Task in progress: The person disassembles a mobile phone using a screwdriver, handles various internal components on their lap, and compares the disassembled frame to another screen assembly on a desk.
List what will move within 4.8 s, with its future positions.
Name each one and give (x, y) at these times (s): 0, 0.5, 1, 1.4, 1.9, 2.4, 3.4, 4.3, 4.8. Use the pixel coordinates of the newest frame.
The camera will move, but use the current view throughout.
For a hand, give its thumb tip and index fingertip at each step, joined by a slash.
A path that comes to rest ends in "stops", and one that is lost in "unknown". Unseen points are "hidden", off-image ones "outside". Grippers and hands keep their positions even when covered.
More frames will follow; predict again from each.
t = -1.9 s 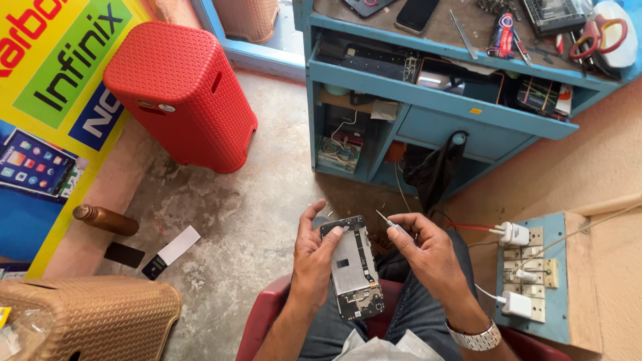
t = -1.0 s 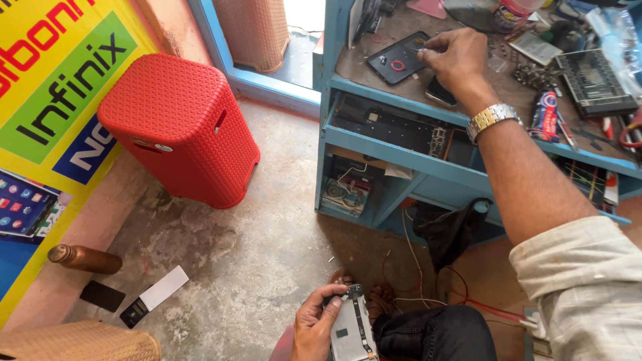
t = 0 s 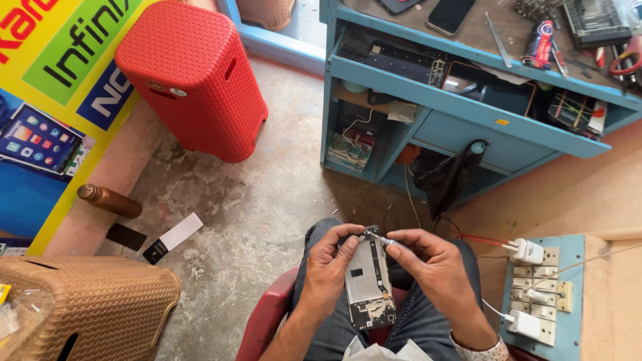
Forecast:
opened phone chassis with silver plate: (367, 278) (369, 296) (368, 296) (367, 298) (366, 298) (364, 299) (362, 296) (356, 266) (357, 261)
small precision screwdriver: (395, 246) (395, 262) (402, 267) (400, 269) (403, 271) (402, 272) (380, 284) (378, 283) (371, 278)
left hand: (357, 238)/(363, 230) (363, 250)/(370, 247) (362, 249)/(370, 249) (364, 254)/(371, 250) (367, 258)/(373, 256) (368, 260)/(373, 256) (367, 262)/(334, 218) (363, 262)/(333, 223) (360, 256)/(335, 221)
right hand: (394, 250)/(389, 237) (387, 267)/(387, 251) (390, 273)/(391, 254) (388, 274)/(391, 256) (391, 278)/(391, 258) (391, 277)/(392, 259) (372, 290)/(373, 271) (364, 286)/(369, 271) (367, 281)/(366, 267)

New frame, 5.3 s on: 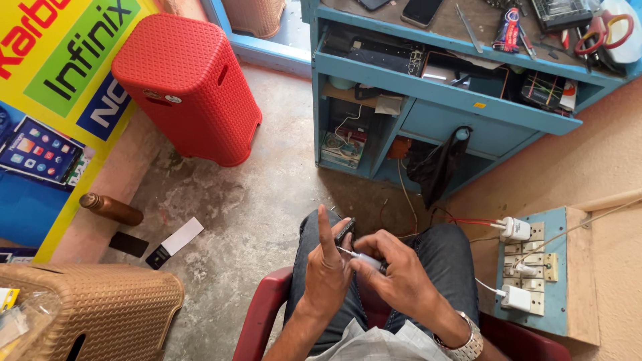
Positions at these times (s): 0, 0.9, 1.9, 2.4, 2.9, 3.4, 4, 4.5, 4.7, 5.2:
opened phone chassis with silver plate: (344, 243) (347, 240) (343, 233) (344, 228) (333, 246) (339, 253) (337, 259) (380, 264) (380, 269) (375, 273)
small precision screwdriver: (368, 261) (362, 257) (365, 251) (366, 248) (436, 44) outside (395, 100) (407, 234) (403, 243) (406, 249)
left hand: (351, 240)/(318, 210) (351, 239)/(323, 207) (346, 235)/(322, 203) (348, 227)/(322, 193) (321, 216)/(320, 202) (326, 240)/(330, 233) (322, 237)/(328, 230) (364, 224)/(375, 221) (365, 230)/(374, 225) (364, 234)/(370, 234)
right hand: (356, 259)/(356, 250) (358, 252)/(358, 254) (353, 246)/(354, 233) (354, 249)/(359, 240) (436, 52)/(440, 45) outside (389, 107)/(393, 94) (398, 241)/(403, 227) (394, 251)/(398, 235) (396, 256)/(396, 238)

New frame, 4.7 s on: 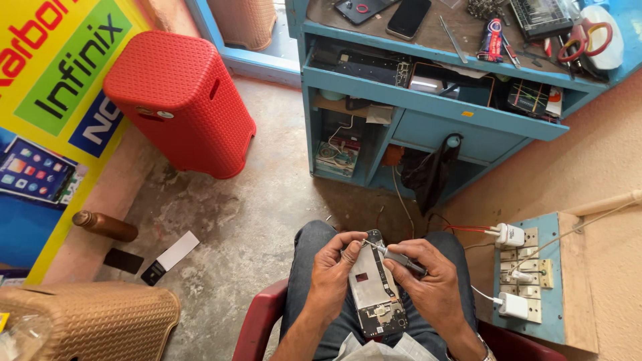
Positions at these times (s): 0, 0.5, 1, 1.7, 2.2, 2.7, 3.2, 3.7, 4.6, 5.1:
opened phone chassis with silver plate: (373, 284) (369, 288) (368, 293) (362, 283) (361, 281) (354, 261) (350, 252) stops
small precision screwdriver: (395, 257) (398, 263) (397, 265) (398, 266) (385, 263) (381, 265) (373, 260) (381, 265) (372, 258) (372, 258)
left hand: (357, 244)/(366, 238) (356, 248)/(363, 248) (358, 253)/(363, 251) (342, 252)/(342, 224) (347, 256)/(337, 226) stops
right hand: (387, 266)/(390, 249) (389, 270)/(388, 252) (387, 270)/(386, 254) (391, 271)/(392, 252) (377, 268)/(377, 250) (368, 270)/(376, 253) (369, 263)/(371, 255) (371, 263)/(370, 254) (369, 259)/(366, 253) (369, 255)/(365, 252)

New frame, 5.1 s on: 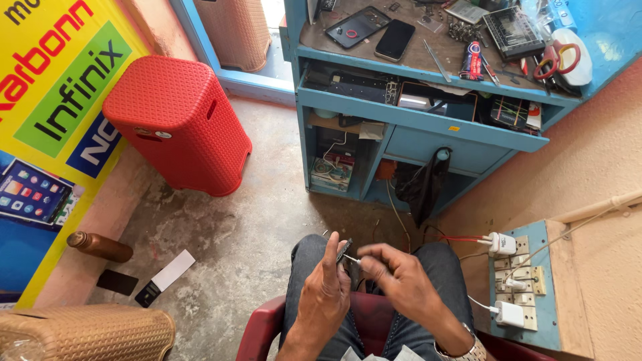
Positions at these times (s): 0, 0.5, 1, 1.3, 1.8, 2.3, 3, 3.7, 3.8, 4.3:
opened phone chassis with silver plate: (343, 261) (342, 277) (325, 269) (319, 272) (319, 266) (335, 275) (341, 294) stops
small precision screwdriver: (365, 265) (377, 245) (390, 48) (370, 32) (360, 48) (358, 251) (359, 263) (363, 265) (364, 265) (369, 268)
left hand: (341, 268)/(330, 233) (320, 252)/(311, 226) (308, 250)/(308, 241) (300, 259)/(303, 248) (289, 251)/(295, 231) (315, 248)/(321, 237) (326, 261)/(333, 256) (328, 264)/(333, 259) (329, 265)/(333, 260) (329, 270)/(332, 252)
right hand: (363, 262)/(359, 260) (366, 247)/(366, 241) (385, 50)/(392, 41) (363, 33)/(369, 23) (362, 54)/(362, 46) (360, 254)/(355, 245) (357, 271)/(353, 258) (361, 272)/(357, 260) stops

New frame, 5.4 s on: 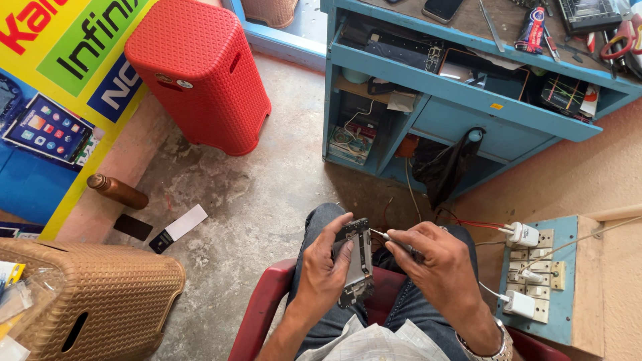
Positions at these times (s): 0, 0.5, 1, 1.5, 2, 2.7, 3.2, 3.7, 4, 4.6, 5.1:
opened phone chassis with silver plate: (356, 263) (357, 263) (357, 257) (358, 257) (357, 257) (355, 252) (354, 251) (355, 251) (357, 255) (362, 266) (367, 276)
small precision screwdriver: (399, 243) (401, 243) (401, 241) (399, 243) (399, 241) (398, 241) (394, 240) (394, 241) (395, 242) (391, 245) (387, 249)
left hand: (352, 243)/(349, 216) (352, 243)/(350, 215) (353, 244)/(355, 218) (352, 243)/(353, 219) (353, 242)/(353, 218) (352, 242)/(350, 219) (350, 242)/(350, 221) (350, 241)/(351, 222) (349, 242)/(348, 221) (348, 243)/(352, 226) (356, 247)/(364, 240)
right hand: (389, 249)/(391, 232) (391, 249)/(392, 233) (391, 242)/(396, 231) (383, 249)/(396, 230) (386, 246)/(394, 229) (383, 245)/(394, 228) (382, 239)/(390, 232) (381, 242)/(390, 234) (381, 243)/(390, 235) (394, 245)/(389, 245) (389, 242)/(382, 253)

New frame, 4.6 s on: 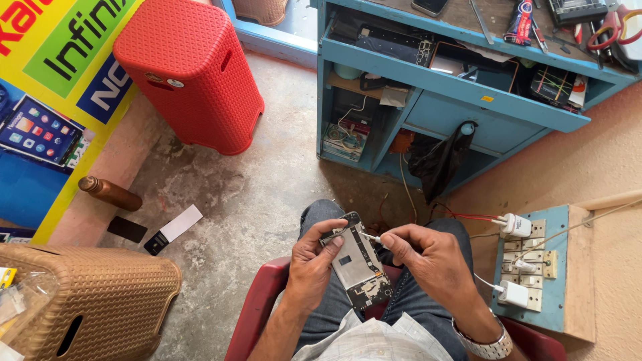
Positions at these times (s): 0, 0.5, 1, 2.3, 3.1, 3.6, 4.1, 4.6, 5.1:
opened phone chassis with silver plate: (356, 262) (362, 271) (361, 274) (358, 267) (353, 257) (350, 254) (350, 254) (351, 253) (352, 249)
small precision screwdriver: (385, 240) (381, 244) (380, 245) (389, 249) (373, 244) (377, 248) (373, 246) (372, 247) (378, 247)
left hand: (342, 239)/(346, 222) (350, 243)/(358, 235) (349, 241)/(356, 239) (340, 244)/(348, 218) (340, 249)/(347, 219) (339, 249)/(345, 217) (339, 248)/(345, 217) (340, 253)/(345, 220) (342, 247)/(348, 215)
right hand: (388, 239)/(383, 240) (383, 237)/(376, 249) (380, 244)/(378, 244) (374, 250)/(378, 237) (366, 246)/(370, 237) (364, 255)/(370, 232) (365, 241)/(368, 229) (364, 243)/(369, 232) (364, 248)/(369, 217)

